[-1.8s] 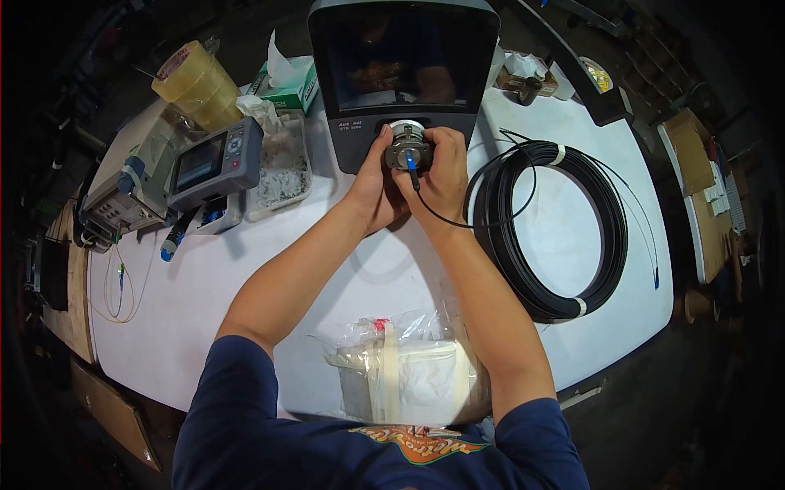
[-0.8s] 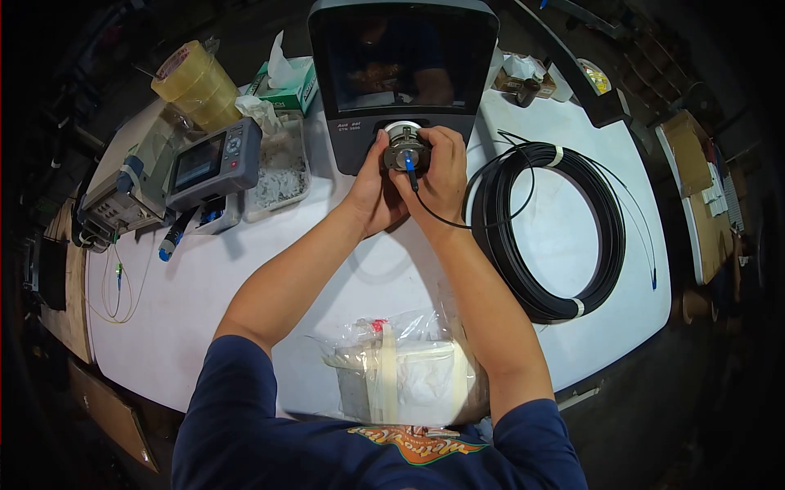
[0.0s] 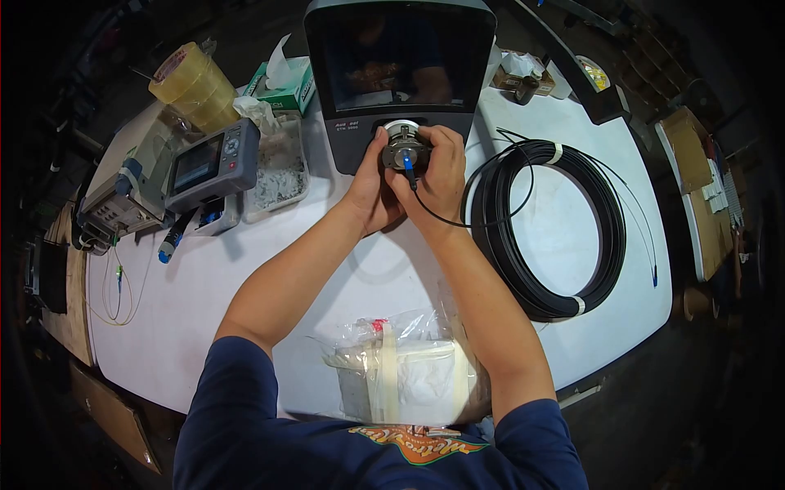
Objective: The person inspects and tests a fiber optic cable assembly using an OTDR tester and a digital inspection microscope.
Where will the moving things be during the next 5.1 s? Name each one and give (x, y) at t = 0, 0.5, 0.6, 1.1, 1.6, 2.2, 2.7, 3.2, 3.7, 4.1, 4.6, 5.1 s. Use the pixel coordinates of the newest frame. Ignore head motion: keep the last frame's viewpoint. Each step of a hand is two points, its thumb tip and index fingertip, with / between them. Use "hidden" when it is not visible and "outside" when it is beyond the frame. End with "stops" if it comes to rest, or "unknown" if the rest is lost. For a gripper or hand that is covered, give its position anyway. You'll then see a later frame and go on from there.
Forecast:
right hand: (397, 164)/(422, 128) (402, 166)/(414, 130) (399, 168)/(416, 129) (404, 164)/(414, 128) (402, 164)/(420, 126) (398, 167)/(416, 122) (400, 168)/(415, 116) (401, 167)/(413, 117) stops

